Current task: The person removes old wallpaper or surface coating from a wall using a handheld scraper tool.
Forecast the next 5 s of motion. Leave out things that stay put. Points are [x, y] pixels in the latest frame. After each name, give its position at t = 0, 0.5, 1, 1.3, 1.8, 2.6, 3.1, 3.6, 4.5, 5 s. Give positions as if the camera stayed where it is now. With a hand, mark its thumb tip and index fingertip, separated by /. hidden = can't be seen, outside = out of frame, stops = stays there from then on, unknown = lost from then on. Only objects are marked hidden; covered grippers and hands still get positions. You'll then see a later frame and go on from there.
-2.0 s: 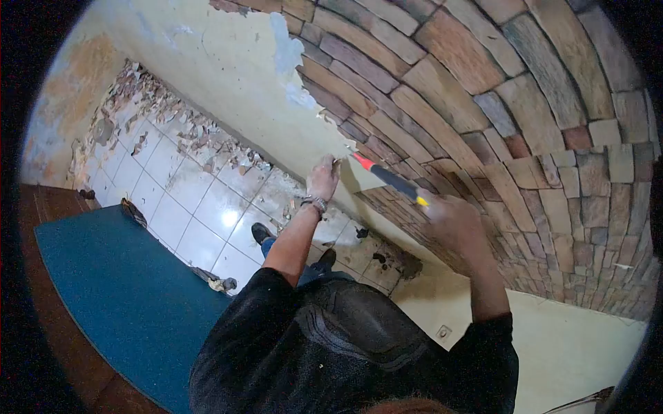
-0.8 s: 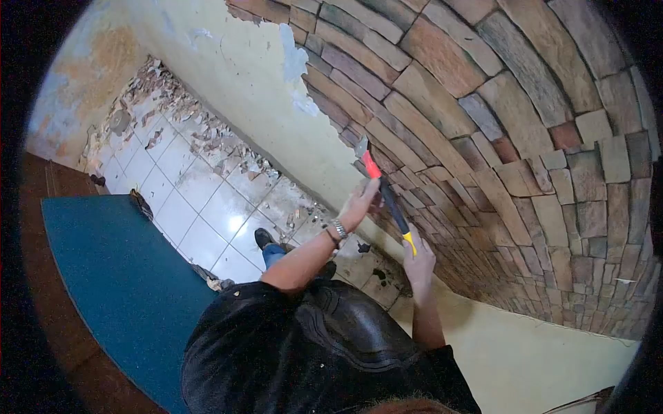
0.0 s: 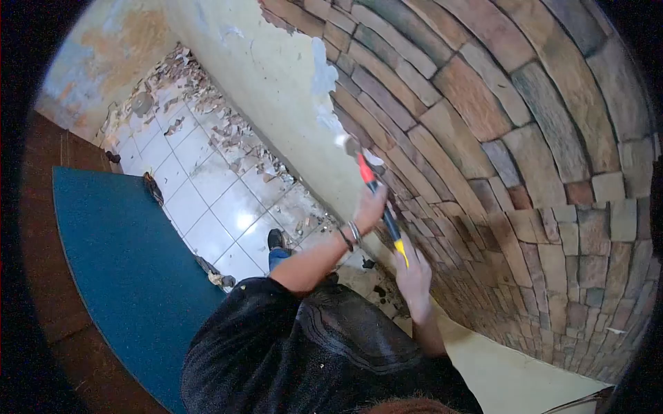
long scraper with red, black and yellow handle: [380, 202] [380, 198] [328, 162] [382, 254] [407, 236] [410, 243] [414, 242] [419, 239] [390, 224] [388, 196]
left hand: [385, 188]/[384, 198] [386, 184]/[381, 192] [324, 136]/[331, 150] [313, 199]/[306, 208] [311, 189]/[309, 186] [419, 262]/[419, 256] [418, 263]/[420, 259] [421, 254]/[424, 250] [399, 239]/[400, 234] [401, 211]/[402, 209]
right hand: [399, 254]/[405, 233] [397, 251]/[402, 232] [347, 206]/[351, 184] [402, 299]/[406, 285] [426, 292]/[433, 273] [424, 296]/[432, 277] [428, 296]/[437, 279] [434, 289]/[443, 272] [412, 273]/[417, 254] [412, 252]/[416, 233]

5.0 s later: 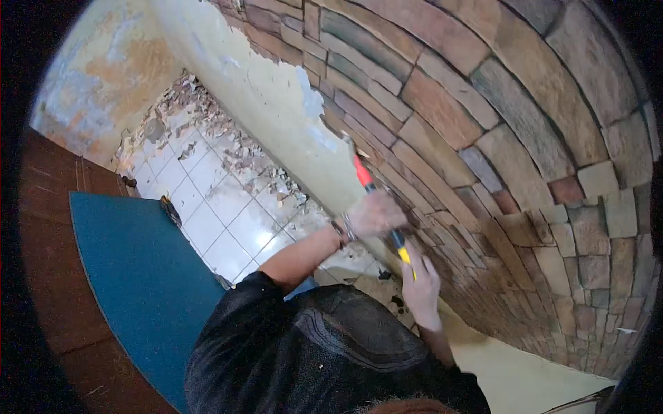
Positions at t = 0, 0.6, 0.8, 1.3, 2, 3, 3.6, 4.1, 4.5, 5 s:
long scraper with red, black and yellow handle: [381, 210] [372, 195] [359, 177] [297, 137] [367, 175] [372, 161] [306, 89] [306, 92] [283, 84] [231, 87]
left hand: [395, 224]/[395, 222] [380, 212]/[379, 208] [372, 192]/[371, 189] [318, 145]/[322, 139] [390, 204]/[382, 203] [390, 190]/[386, 185] [333, 106]/[321, 105] [323, 103]/[317, 98] [305, 95]/[300, 92] [250, 97]/[248, 92]
right hand: [408, 263]/[410, 244] [391, 251]/[397, 230] [385, 230]/[390, 211] [331, 186]/[334, 159] [391, 244]/[401, 220] [397, 246]/[407, 219] [337, 147]/[349, 129] [323, 142]/[331, 119] [294, 133]/[304, 108] [252, 126]/[261, 109]

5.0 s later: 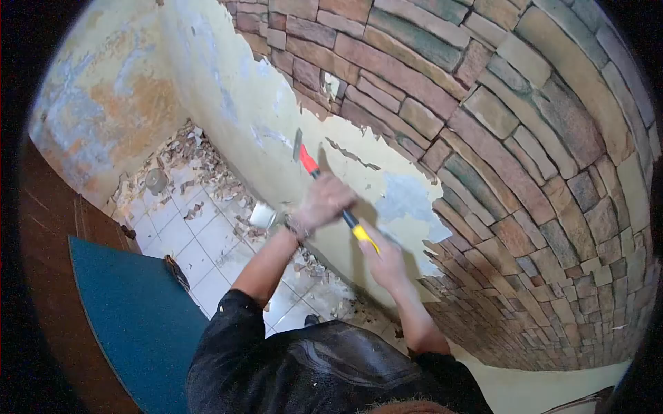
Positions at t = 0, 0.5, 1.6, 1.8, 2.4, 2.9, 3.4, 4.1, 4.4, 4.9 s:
long scraper with red, black and yellow handle: [331, 193] [423, 233] [419, 239] [406, 227] [390, 224] [379, 205] [334, 176] [316, 167] [377, 183] [368, 172]
left hand: [350, 205]/[351, 202] [435, 245]/[431, 243] [429, 257]/[429, 256] [421, 246]/[420, 246] [398, 240]/[397, 240] [396, 225]/[395, 225] [355, 189]/[349, 189] [337, 177]/[334, 177] [382, 199]/[379, 196] [373, 188]/[374, 184]
right hand: [367, 241]/[367, 221] [450, 282]/[449, 264] [439, 295]/[446, 277] [432, 285]/[437, 265] [409, 279]/[415, 259] [407, 257]/[412, 239] [364, 226]/[366, 203] [344, 215]/[351, 198] [395, 249]/[406, 238] [387, 224]/[397, 208]

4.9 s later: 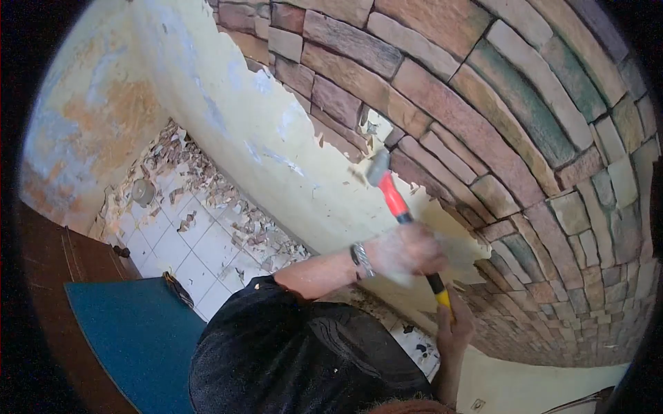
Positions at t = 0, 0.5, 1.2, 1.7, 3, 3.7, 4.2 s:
long scraper with red, black and yellow handle: [414, 236] [383, 203] [409, 242] [387, 195] [386, 257] [377, 209] [368, 200]
torn strip of stone-pattern wallpaper: hidden [331, 111] [345, 126] [329, 121] [338, 108] [317, 101] [311, 107]
left hand: [421, 254]/[423, 252] [410, 227]/[409, 229] [429, 260]/[432, 262] [410, 213]/[411, 213] [352, 121]/[346, 119] [302, 118]/[293, 117] [285, 117]/[281, 115]
right hand: [437, 299]/[447, 279] [421, 277]/[428, 257] [436, 314]/[447, 290] [432, 269]/[438, 247] [411, 315]/[416, 301] [407, 278]/[413, 263] [410, 268]/[416, 254]

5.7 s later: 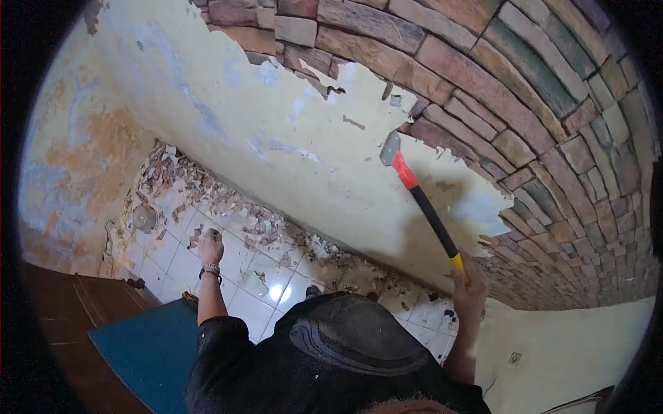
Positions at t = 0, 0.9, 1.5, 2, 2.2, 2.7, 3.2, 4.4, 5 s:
long scraper with red, black and yellow handle: [427, 208] [415, 196] [370, 180] [491, 261] [500, 258] [498, 254] [477, 249] [389, 203] [351, 182]
left hand: [218, 233]/[216, 232] [431, 191]/[431, 187] [384, 168]/[380, 169] [504, 270]/[505, 265] [508, 266]/[509, 260] [497, 257]/[495, 254] [485, 256]/[481, 255] [369, 145]/[364, 140] [353, 169]/[356, 175]
right hand: [455, 267]/[462, 248] [450, 249]/[457, 229] [415, 226]/[419, 207] [512, 305]/[519, 293] [521, 297]/[526, 286] [518, 287]/[521, 280] [502, 284]/[504, 276] [419, 247]/[420, 242] [356, 238]/[358, 238]

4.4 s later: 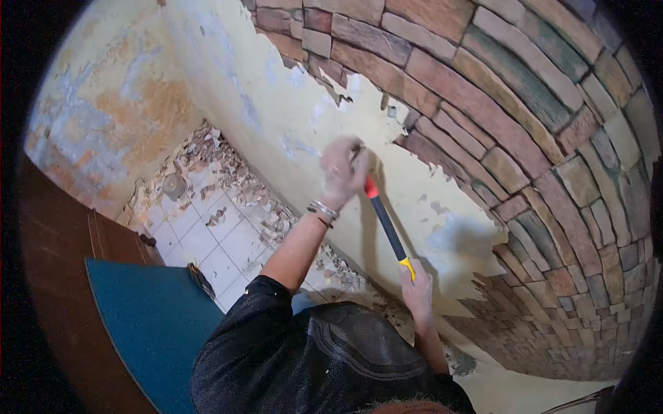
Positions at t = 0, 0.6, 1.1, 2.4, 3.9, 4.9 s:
long scraper with red, black and yellow handle: [383, 215] [353, 190] [358, 183] [338, 149] [297, 92] [390, 194]
small curled wallpaper scrap: hidden hidden hidden hidden [260, 63] [274, 61]
left hand: [365, 151]/[361, 145] [351, 173]/[355, 181] [357, 159]/[358, 169] [331, 122]/[340, 136] [282, 72]/[295, 82] [264, 49]/[266, 50]
right hand: [402, 266]/[406, 261] [348, 244]/[351, 246] [359, 231]/[363, 229] [350, 206]/[354, 210] [327, 133]/[332, 121] [391, 262]/[408, 256]

